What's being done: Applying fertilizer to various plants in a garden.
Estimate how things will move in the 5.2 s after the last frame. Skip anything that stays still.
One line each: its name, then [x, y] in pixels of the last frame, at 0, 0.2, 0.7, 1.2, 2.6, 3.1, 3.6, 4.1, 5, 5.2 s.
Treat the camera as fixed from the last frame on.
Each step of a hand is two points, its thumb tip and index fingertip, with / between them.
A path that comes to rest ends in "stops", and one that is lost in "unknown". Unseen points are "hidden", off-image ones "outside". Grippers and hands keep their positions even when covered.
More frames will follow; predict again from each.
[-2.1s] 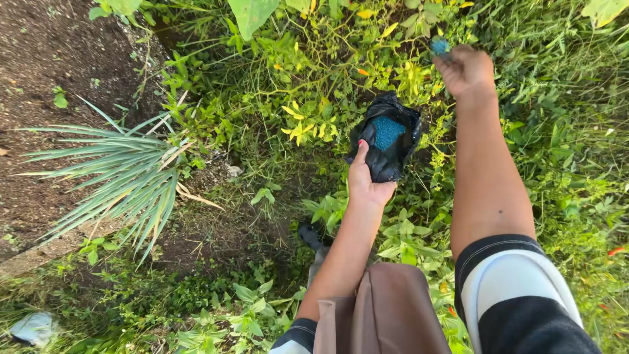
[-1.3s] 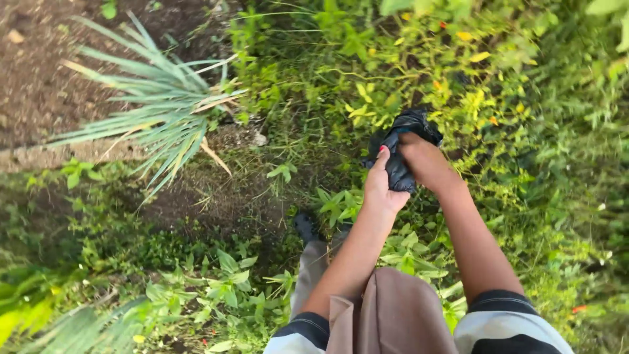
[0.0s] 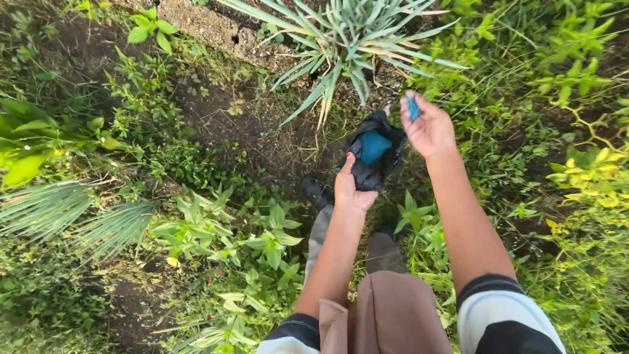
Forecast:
black plastic bag of blue fertilizer: [372, 150] [360, 153] [352, 142] [307, 126] outside outside outside outside outside outside
left hand: [351, 153]/[363, 148] [340, 155]/[351, 151] [328, 146]/[341, 141] [292, 128]/[301, 129] outside outside outside outside outside outside
right hand: [420, 97]/[412, 95] [402, 90]/[398, 84] [399, 108]/[390, 98] [312, 129]/[307, 122] outside outside outside outside outside outside

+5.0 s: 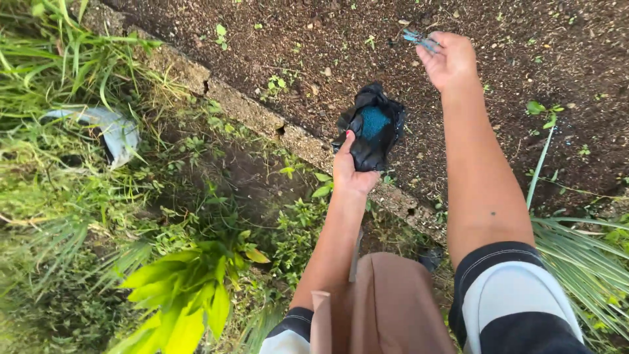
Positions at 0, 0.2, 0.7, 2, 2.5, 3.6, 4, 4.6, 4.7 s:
black plastic bag of blue fertilizer: [371, 127] [374, 121] [398, 133] [523, 232] [576, 285] outside outside outside outside
left hand: [349, 131]/[361, 126] [350, 124]/[361, 120] [383, 130]/[396, 130] [503, 219]/[525, 219] [554, 270]/[577, 274] outside outside outside outside
right hand: [439, 33]/[431, 33] [446, 50]/[440, 39] [412, 144]/[407, 140] [558, 238]/[555, 224] outside outside outside outside outside

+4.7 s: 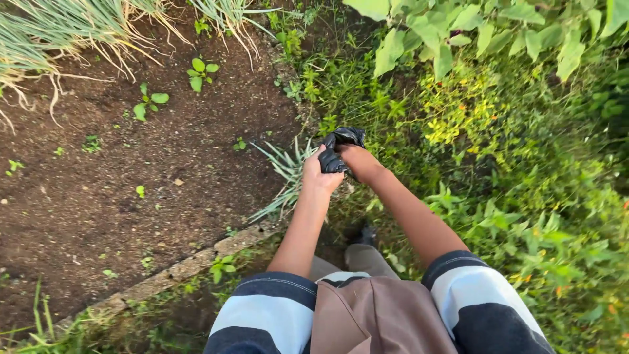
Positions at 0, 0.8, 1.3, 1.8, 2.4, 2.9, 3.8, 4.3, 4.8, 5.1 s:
black plastic bag of blue fertilizer: [337, 150] [375, 122] [369, 90] [370, 47] [364, 7] outside outside outside outside outside
left hand: [322, 144]/[322, 149] [361, 120]/[367, 119] [353, 89]/[361, 85] [354, 50]/[362, 43] [348, 7]/outside outside outside outside outside outside
right hand: [347, 165]/[331, 155] [386, 117]/[383, 113] [379, 78]/[375, 75] [385, 27]/[379, 26] outside outside outside outside outside outside

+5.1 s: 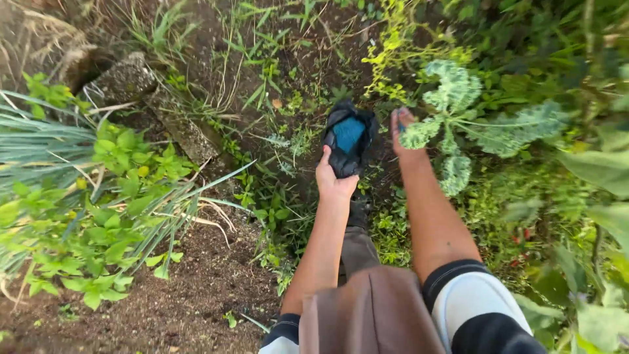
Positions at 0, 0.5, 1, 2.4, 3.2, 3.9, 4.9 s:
black plastic bag of blue fertilizer: [348, 138] [352, 131] [344, 121] [318, 55] outside outside outside
left hand: [324, 143]/[335, 139] [328, 138]/[338, 132] [325, 125]/[334, 125] [291, 56]/[304, 54] outside outside outside
right hand: [404, 113]/[404, 109] [411, 110]/[410, 102] [350, 123]/[346, 114] [388, 12]/outside [379, 23]/[377, 16] outside outside

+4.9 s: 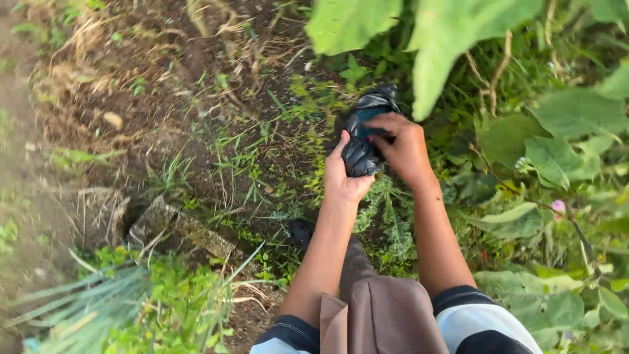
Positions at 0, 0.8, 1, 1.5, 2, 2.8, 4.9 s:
black plastic bag of blue fertilizer: [365, 130] [256, 193] [237, 217] [214, 276] [221, 299] [256, 338] outside
left hand: [344, 132]/[356, 130] [240, 199]/[250, 193] [226, 222]/[234, 219] [208, 279]/[216, 281] [215, 303]/[219, 301] [264, 346]/[271, 347] outside
right hand: [373, 142]/[369, 124] [271, 189]/[253, 189] [258, 208]/[247, 211] [243, 248]/[238, 251] [229, 282]/[222, 280] [231, 333]/[236, 336] unknown

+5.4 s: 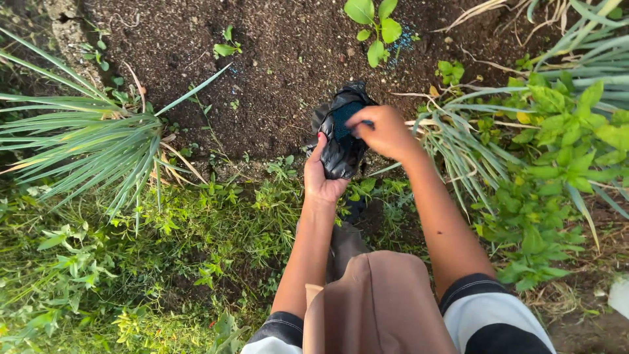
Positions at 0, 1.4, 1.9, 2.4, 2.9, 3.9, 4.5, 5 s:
black plastic bag of blue fertilizer: [344, 131] [344, 159] [351, 163] [370, 155] [380, 131] [405, 152] [402, 189] [437, 258]
left hand: [320, 134]/[339, 128] [318, 161]/[331, 158] [326, 165]/[339, 160] [342, 154]/[356, 150] [348, 138]/[356, 141] [379, 143]/[375, 163] [355, 163]/[379, 164] [404, 269]/[371, 247]
right hand: [360, 128]/[350, 126] [405, 141]/[409, 136] [400, 154]/[401, 145] [455, 99]/[456, 85] [549, 41]/[554, 36] [421, 127]/[446, 105] [454, 180]/[460, 178] [536, 233]/[523, 221]

